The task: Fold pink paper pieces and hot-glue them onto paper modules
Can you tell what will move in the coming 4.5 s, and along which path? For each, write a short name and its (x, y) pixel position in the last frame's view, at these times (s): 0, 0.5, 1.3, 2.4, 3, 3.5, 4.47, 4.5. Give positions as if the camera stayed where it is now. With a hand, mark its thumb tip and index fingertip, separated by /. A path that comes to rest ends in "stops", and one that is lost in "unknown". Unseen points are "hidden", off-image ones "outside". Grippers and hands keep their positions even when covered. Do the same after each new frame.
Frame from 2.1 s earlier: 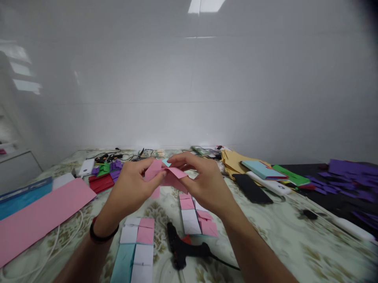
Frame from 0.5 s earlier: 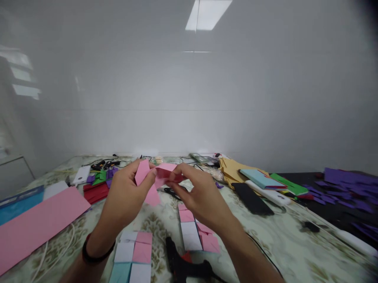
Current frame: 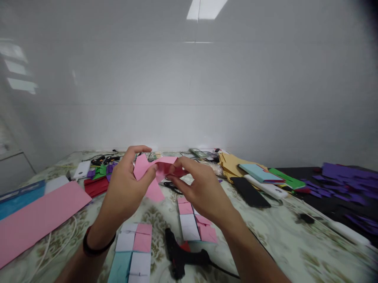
folded pink paper piece: (157, 173) (159, 173) (164, 169) (169, 171) (167, 177) (166, 177) stops
left hand: (152, 166)/(149, 151) (157, 167)/(155, 151) (163, 170)/(161, 157) (156, 168)/(163, 158) (160, 171)/(160, 174) (162, 165)/(160, 166) (156, 164)/(154, 168) (156, 164)/(154, 169)
right hand: (169, 174)/(170, 177) (174, 173)/(164, 175) (171, 169)/(168, 160) (182, 169)/(177, 161) (174, 170)/(171, 171) (171, 169)/(171, 160) (172, 166)/(174, 170) (172, 166)/(173, 171)

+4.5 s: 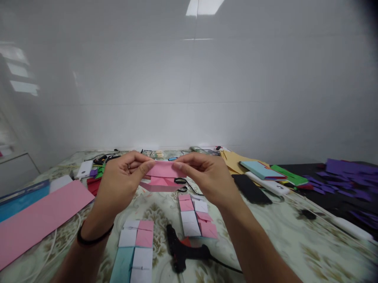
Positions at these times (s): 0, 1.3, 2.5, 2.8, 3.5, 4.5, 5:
folded pink paper piece: (162, 175) (167, 187) (171, 185) (170, 184) (175, 185) (164, 179) (161, 184)
left hand: (156, 162)/(154, 166) (167, 174)/(171, 178) (161, 172)/(162, 175) (159, 174)/(160, 178) (160, 174)/(157, 180) (165, 169)/(166, 172) (164, 169)/(164, 174)
right hand: (172, 163)/(173, 168) (173, 176)/(173, 177) (171, 168)/(172, 171) (171, 172)/(171, 175) (171, 169)/(172, 172) (168, 168)/(172, 166) (171, 167)/(167, 164)

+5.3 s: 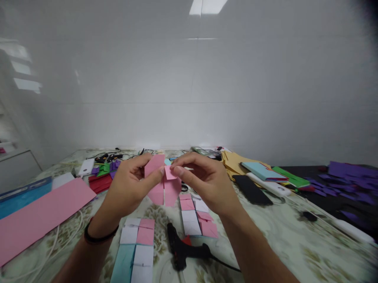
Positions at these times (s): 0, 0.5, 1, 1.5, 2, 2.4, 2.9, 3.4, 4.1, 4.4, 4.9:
folded pink paper piece: (163, 182) (163, 180) (160, 182) (159, 180) (166, 181) (166, 180) (165, 185) (158, 173) (165, 180) stops
left hand: (165, 168)/(160, 176) (166, 166)/(157, 179) (165, 164)/(161, 175) (165, 167)/(162, 170) (170, 175)/(169, 172) (169, 174)/(168, 171) (169, 178)/(167, 181) (162, 164)/(159, 172) (168, 168)/(166, 170) (166, 171)/(168, 169) (171, 169)/(170, 175)
right hand: (173, 168)/(171, 170) (172, 167)/(173, 166) (175, 169)/(167, 162) (169, 185)/(172, 188) (167, 177)/(177, 156) (167, 171)/(174, 176) (165, 171)/(167, 179) (165, 169)/(164, 161) (176, 169)/(171, 166) (172, 172)/(169, 173) (170, 169)/(171, 163)

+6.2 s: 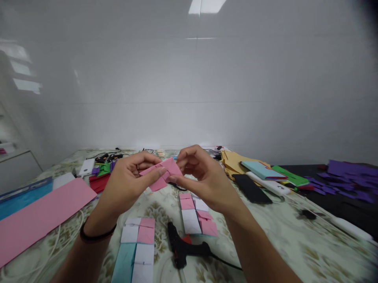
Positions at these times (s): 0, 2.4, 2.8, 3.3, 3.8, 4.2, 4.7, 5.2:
folded pink paper piece: (162, 174) (152, 266) (148, 271) (150, 278) (151, 279) (151, 279) (151, 277) (149, 271)
black hot glue gun: (182, 248) (209, 244) (207, 261) (198, 271) (196, 273) (196, 272) stops
left hand: (169, 169)/(165, 168) (153, 249)/(161, 240) (156, 251)/(157, 257) (157, 257)/(159, 259) (158, 261)/(159, 249) (157, 259)/(157, 253) (156, 259)/(155, 253) (154, 256)/(154, 250)
right hand: (166, 179)/(177, 163) (195, 248)/(199, 253) (186, 259)/(190, 268) (180, 269)/(186, 279) (180, 273)/(186, 282) (181, 271)/(186, 282) (182, 271)/(190, 282) (183, 269)/(192, 280)

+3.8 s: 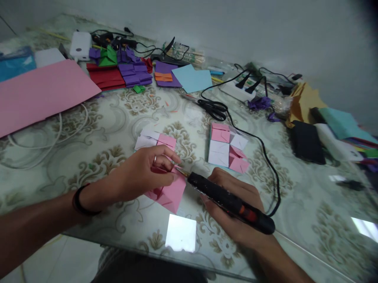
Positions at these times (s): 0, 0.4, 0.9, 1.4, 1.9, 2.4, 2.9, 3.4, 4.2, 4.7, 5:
folded pink paper piece: (167, 189) (168, 190) (168, 188) (167, 184) (165, 180) (163, 174) (169, 170) (172, 176) (172, 177) (171, 175) (170, 172)
black hot glue gun: (227, 202) (225, 200) (226, 200) (228, 199) (228, 199) (225, 195) (225, 189) (220, 195) (225, 193) (223, 193) (220, 189)
left hand: (177, 178)/(179, 168) (177, 177)/(177, 171) (175, 176)/(175, 171) (174, 173)/(174, 168) (172, 169)/(172, 162) (172, 163)/(170, 158) (169, 159)/(177, 153) (167, 167)/(177, 160) (168, 167)/(176, 163) (169, 165)/(175, 161) (170, 160)/(173, 158)
right hand: (203, 194)/(212, 206) (202, 191)/(210, 203) (204, 192)/(216, 205) (206, 191)/(218, 205) (206, 191)/(219, 204) (206, 190)/(220, 203) (206, 186)/(211, 193) (202, 190)/(209, 201) (206, 186)/(217, 200) (205, 187)/(215, 200) (205, 187)/(209, 195)

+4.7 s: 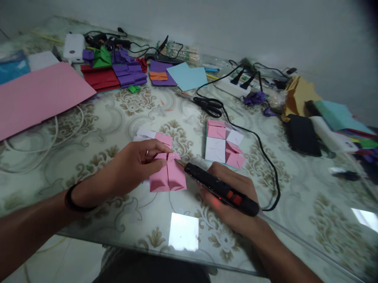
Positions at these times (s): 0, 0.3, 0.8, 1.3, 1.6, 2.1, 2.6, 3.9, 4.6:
folded pink paper piece: (167, 173) (166, 170) (164, 164) (166, 170) (167, 176) (164, 193) (161, 192) (168, 189) (170, 195)
black hot glue gun: (219, 188) (215, 185) (220, 173) (196, 163) (201, 162) stops
left hand: (165, 163)/(171, 159) (166, 158)/(169, 156) (164, 153)/(165, 151) (166, 158)/(167, 156) (165, 162)/(174, 162) (176, 175)/(182, 179) (175, 168)/(181, 172) (175, 176)/(173, 184) (176, 185)/(164, 197)
right hand: (202, 183)/(211, 195) (201, 183)/(205, 191) (208, 175)/(213, 177) (209, 169)/(199, 158) (203, 159)/(188, 160) (181, 177)/(185, 181) (175, 184)/(172, 187) (182, 179)/(184, 191) (179, 185)/(184, 196)

